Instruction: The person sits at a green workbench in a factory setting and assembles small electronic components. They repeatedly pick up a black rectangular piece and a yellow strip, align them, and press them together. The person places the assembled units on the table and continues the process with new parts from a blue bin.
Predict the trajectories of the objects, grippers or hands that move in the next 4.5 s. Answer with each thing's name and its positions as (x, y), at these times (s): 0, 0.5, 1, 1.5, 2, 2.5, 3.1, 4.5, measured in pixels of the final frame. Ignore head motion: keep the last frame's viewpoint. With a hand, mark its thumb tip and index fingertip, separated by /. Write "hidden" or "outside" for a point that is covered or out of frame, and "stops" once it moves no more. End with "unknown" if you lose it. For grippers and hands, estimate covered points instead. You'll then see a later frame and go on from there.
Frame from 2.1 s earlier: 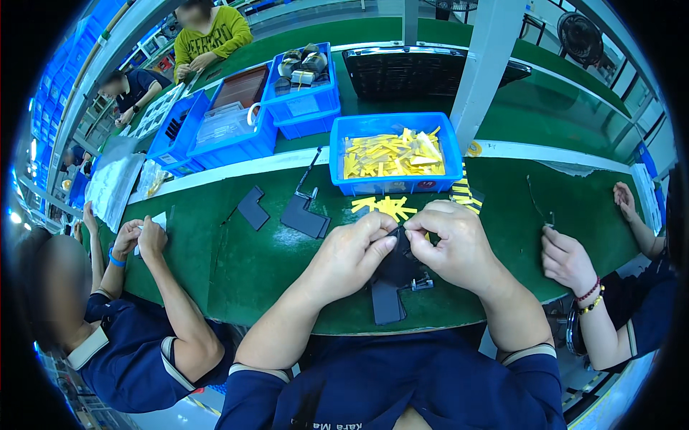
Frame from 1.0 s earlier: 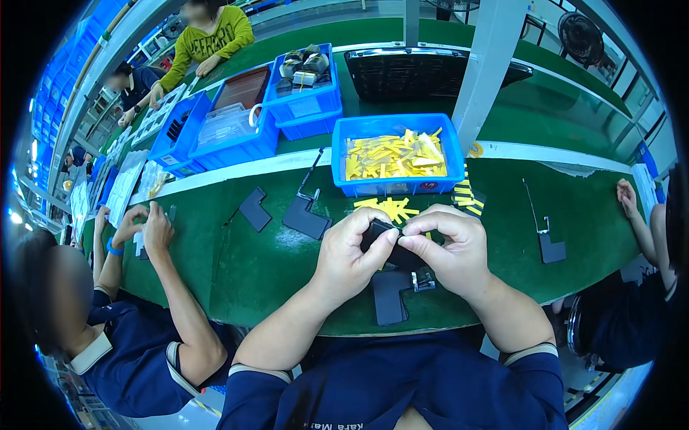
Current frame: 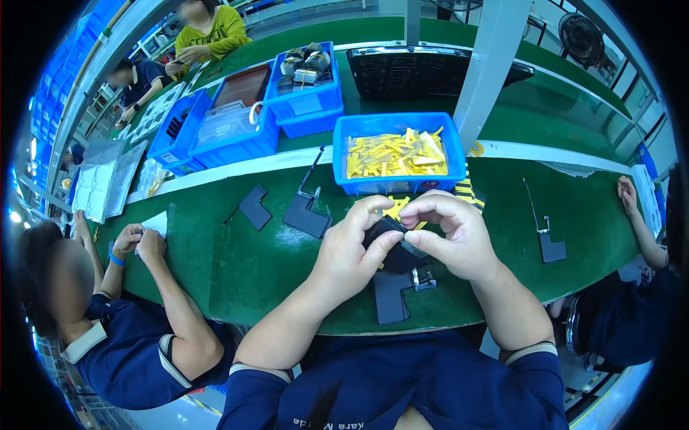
black L-shaped module with cable: (396, 246) (406, 243) (408, 244) (408, 246) (408, 246) (405, 244) (400, 237) (401, 233)
left hand: (398, 238)/(388, 206) (397, 237)/(390, 224) (398, 242)/(393, 228) (391, 234)/(388, 230) (394, 236)/(390, 228) (387, 239)/(389, 232) (390, 228)/(386, 221) (392, 221)/(386, 215)
right hand: (408, 234)/(407, 220) (410, 224)/(407, 216) (408, 226)/(406, 221) (409, 226)/(407, 221) (408, 227)/(408, 223) (406, 231)/(407, 227) (402, 223)/(400, 218) (400, 216)/(395, 209)

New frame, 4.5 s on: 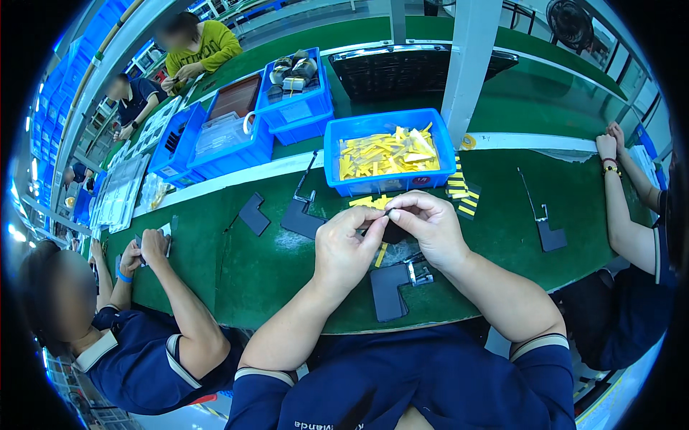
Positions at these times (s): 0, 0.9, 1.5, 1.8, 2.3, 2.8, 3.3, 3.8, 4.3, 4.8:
black L-shaped module with cable: (394, 230) (391, 229) (389, 231) (389, 233) (386, 247) (378, 252) (378, 235) (378, 243) (375, 247) (373, 241)
left hand: (385, 219)/(378, 214) (377, 222)/(375, 215) (376, 222)/(375, 213) (378, 221)/(377, 215) (380, 226)/(374, 223) (387, 234)/(377, 215) (375, 226)/(372, 216) (371, 226)/(371, 224) (373, 226)/(371, 227) (369, 219)/(367, 217)
right hand: (392, 213)/(387, 207) (393, 220)/(389, 210) (399, 220)/(391, 208) (399, 221)/(393, 211) (401, 226)/(395, 214) (395, 231)/(391, 224) (402, 224)/(402, 213) (400, 230)/(400, 222) (398, 231)/(398, 224) (393, 224)/(392, 218)

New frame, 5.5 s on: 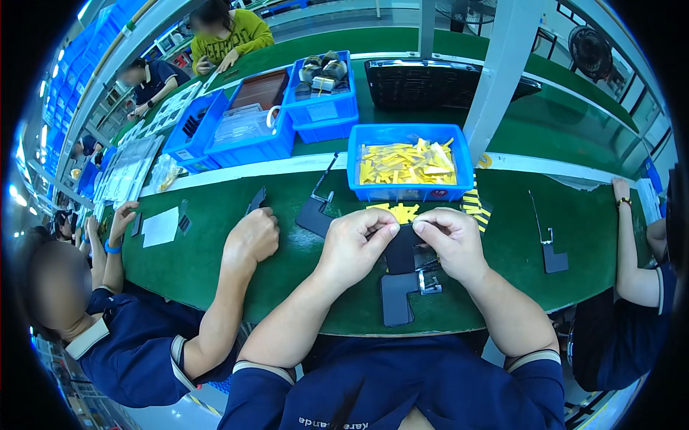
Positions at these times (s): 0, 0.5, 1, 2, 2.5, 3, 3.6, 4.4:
black L-shaped module with cable: (402, 249) (267, 207) stops
black L-shaped module with cable: (313, 217) (313, 217) (325, 219) (412, 253) (410, 254) (405, 257) (412, 262) (409, 236)
left hand: (393, 228)/(390, 223) (253, 194)/(252, 197) (336, 231)/(305, 192) (406, 240)/(405, 226) (401, 239)/(397, 224) (395, 244)/(397, 228) (404, 252)/(399, 234) (405, 226)/(405, 218)
right hand: (416, 227)/(414, 224) (419, 220)/(415, 210) (422, 220)/(421, 211) (422, 231)/(424, 220) (415, 229)/(411, 225) (416, 233)/(417, 226) (424, 242)/(427, 237) (417, 233)/(421, 228)

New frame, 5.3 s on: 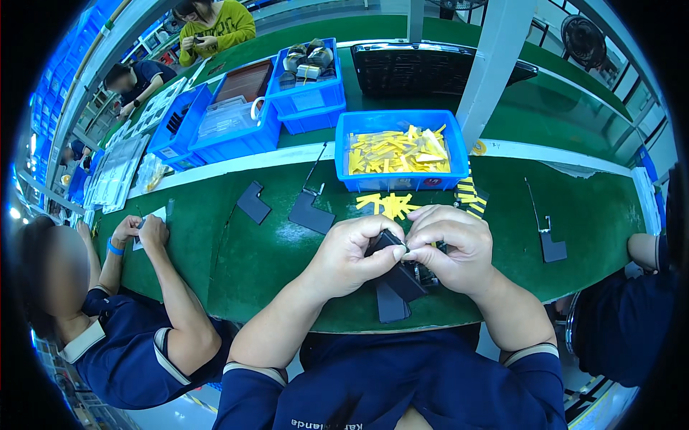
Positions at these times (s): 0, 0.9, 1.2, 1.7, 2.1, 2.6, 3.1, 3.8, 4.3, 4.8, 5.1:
black L-shaped module with cable: (398, 269) (400, 235) (397, 233) (400, 232) (400, 231) (401, 232) (400, 233) (401, 235) (399, 234) stops
left hand: (400, 252)/(400, 244) (393, 229)/(393, 205) (388, 226)/(385, 217) (389, 225)/(388, 217) (385, 225)/(384, 219) (385, 228)/(386, 218) (384, 226)/(384, 221) (386, 227)/(384, 219) (386, 226)/(382, 217) (379, 229)/(379, 219) (375, 224)/(372, 217)
right hand: (404, 255)/(413, 246) (406, 224)/(404, 213) (401, 219)/(399, 211) (402, 218)/(398, 210) (400, 218)/(396, 211) (399, 216)/(396, 209) (397, 216)/(393, 210) (398, 221)/(395, 215) (399, 222)/(396, 216) (400, 223)/(399, 216) (403, 219)/(402, 212)

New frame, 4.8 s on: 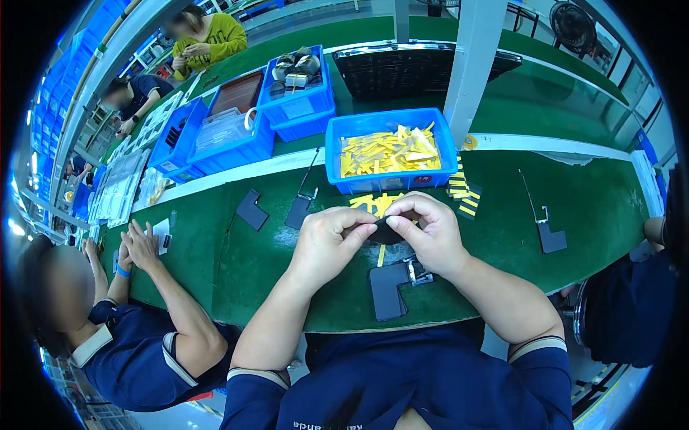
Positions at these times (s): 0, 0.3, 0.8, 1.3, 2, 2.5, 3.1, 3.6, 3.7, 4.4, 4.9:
black L-shaped module with cable: (386, 232) (385, 230) (385, 244) (380, 244) (382, 242) (316, 211) (252, 209) stops
black L-shaped module with cable: (297, 215) (297, 215) (297, 215) (297, 215) (297, 215) (297, 215) (297, 215) (301, 217) (296, 217) (388, 240) (382, 238)
left hand: (371, 229)/(371, 219) (367, 224)/(364, 218) (374, 225)/(369, 221) (384, 226)/(377, 211) (377, 225)/(372, 214) (299, 199)/(301, 186) (236, 198)/(227, 192) (326, 225)/(290, 190) (310, 214)/(284, 188) (397, 233)/(391, 217) (385, 227)/(380, 214)
right hand: (392, 221)/(390, 214) (395, 217)/(393, 211) (403, 224)/(396, 213) (399, 227)/(396, 217) (400, 225)/(401, 218) (401, 221)/(399, 193) (394, 234)/(391, 214) (392, 237)/(389, 218) (392, 237)/(389, 219) (409, 221)/(408, 212) (406, 213)/(400, 213)

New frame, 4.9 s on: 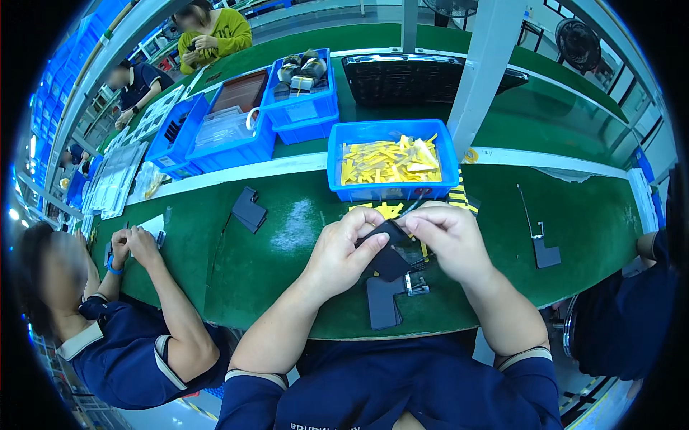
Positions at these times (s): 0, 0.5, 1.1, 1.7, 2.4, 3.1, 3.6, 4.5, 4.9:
black L-shaped module with cable: (388, 253) (389, 261) (400, 262) (399, 242) (397, 259) (389, 262) (397, 253) stops
left hand: (384, 238)/(379, 225) (388, 249)/(382, 233) (385, 253)/(385, 236) (381, 233)/(379, 224) (388, 244)/(385, 239) (388, 247)/(385, 224) (390, 246)/(384, 227) (391, 244)/(382, 232) (395, 248)/(386, 232)
right hand: (406, 225)/(400, 224) (400, 237)/(400, 230) (411, 244)/(412, 237) (398, 237)/(401, 226) (398, 250)/(405, 242) (396, 247)/(402, 236) (404, 234)/(402, 227) (395, 233)/(392, 225) (397, 234)/(394, 226)

